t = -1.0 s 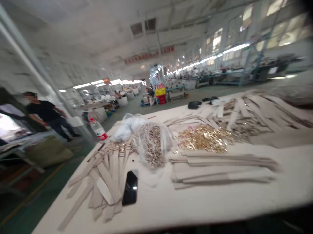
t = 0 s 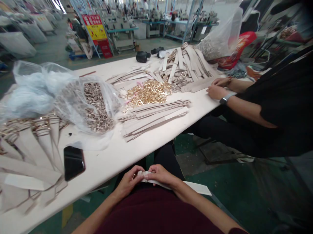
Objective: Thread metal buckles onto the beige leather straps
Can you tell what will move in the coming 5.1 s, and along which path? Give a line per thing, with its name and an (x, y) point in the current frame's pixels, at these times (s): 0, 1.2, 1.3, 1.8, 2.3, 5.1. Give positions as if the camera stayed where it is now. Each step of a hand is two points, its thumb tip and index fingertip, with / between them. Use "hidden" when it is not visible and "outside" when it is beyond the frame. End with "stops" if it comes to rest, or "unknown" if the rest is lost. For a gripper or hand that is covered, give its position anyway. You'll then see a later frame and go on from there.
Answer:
beige leather strap with buckle: (172, 185) (173, 185) (173, 185) (174, 184) (173, 181) (15, 152)
left hand: (143, 176)/(144, 173) (146, 180)/(150, 171) (144, 181)/(149, 172) (144, 181)/(148, 172) (146, 176)/(147, 170) unknown
right hand: (145, 177)/(149, 176) (147, 173)/(151, 176) (147, 174)/(150, 176) (147, 176)/(149, 179) (145, 177)/(153, 181) (138, 166)/(134, 165)

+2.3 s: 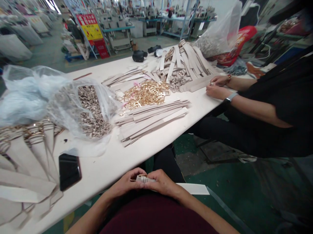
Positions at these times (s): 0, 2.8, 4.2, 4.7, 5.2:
beige leather strap with buckle: (174, 187) (3, 165) stops
beige leather strap: hidden hidden (147, 174) (142, 168) (144, 155)
right hand: (144, 186)/(152, 189) (137, 173)/(132, 172) (145, 170)/(143, 180) (135, 173)/(135, 169) (141, 153)/(142, 159)

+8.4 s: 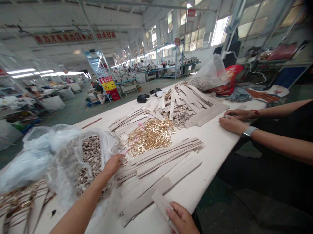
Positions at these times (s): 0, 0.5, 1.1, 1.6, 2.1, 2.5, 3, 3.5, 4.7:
beige leather strap: (169, 215) outside outside outside outside outside outside outside outside
gold metal buckle: hidden hidden (144, 194) (146, 226) outside outside (153, 232) outside outside

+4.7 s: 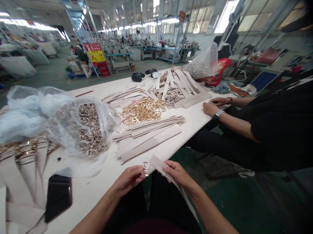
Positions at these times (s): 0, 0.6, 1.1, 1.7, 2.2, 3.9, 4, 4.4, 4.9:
beige leather strap: (177, 184) (174, 189) (173, 191) (169, 191) (168, 193) hidden hidden (143, 197) (115, 171)
gold metal buckle: (146, 169) (147, 173) (146, 172) (153, 176) (152, 179) hidden hidden (131, 189) (105, 174)
left hand: (144, 170)/(146, 171) (145, 171)/(147, 174) (144, 173)/(146, 174) (152, 178)/(153, 178) (151, 176)/(152, 179) unknown
right hand: (162, 168)/(161, 172) (159, 178)/(159, 181) (159, 180)/(158, 183) (154, 177)/(153, 180) (154, 183)/(152, 185) (192, 98)/(184, 103) (176, 121)/(172, 128) (139, 201)/(145, 197) (116, 148)/(116, 148)

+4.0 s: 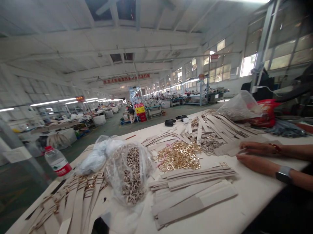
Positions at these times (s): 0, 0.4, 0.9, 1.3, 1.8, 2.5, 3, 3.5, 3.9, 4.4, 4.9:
beige leather strap: hidden outside (154, 232) (155, 232) (156, 227) outside outside outside outside outside outside
gold metal buckle: hidden outside (144, 231) (145, 232) (145, 226) (144, 227) (147, 233) outside outside outside outside
small beige keeper loop: hidden hidden hidden hidden (162, 218) (159, 231) (158, 230) outside outside outside outside
right hand: (226, 178)/(222, 186) outside (156, 196)/(156, 196) (145, 186)/(145, 186) (164, 217)/(161, 215) (160, 233)/(159, 226) (162, 228)/(161, 225) outside outside outside outside

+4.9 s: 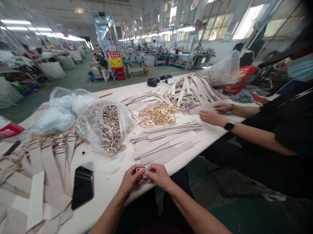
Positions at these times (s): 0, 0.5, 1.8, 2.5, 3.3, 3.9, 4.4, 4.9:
beige leather strap: (149, 177) (179, 174) (192, 217) (195, 218) (194, 224) (193, 226) stops
gold metal buckle: (139, 175) (144, 173) (157, 193) (158, 190) (157, 191) (158, 197) (156, 199) (157, 201)
small beige keeper loop: (145, 173) (155, 173) (163, 194) (163, 190) (166, 194) (165, 198) (164, 201) (165, 204)
left hand: (144, 169)/(144, 168) (151, 171)/(149, 168) (167, 203)/(167, 189) (167, 200)/(168, 188) (164, 198)/(166, 186) (166, 205)/(170, 194) (167, 213)/(167, 199) (166, 208)/(166, 199)
right hand: (144, 173)/(147, 176) (155, 180)/(151, 167) (165, 193)/(167, 197) (164, 190)/(166, 197) (169, 192)/(170, 199) (168, 196)/(171, 202) (169, 200)/(169, 206) (167, 203)/(169, 208)

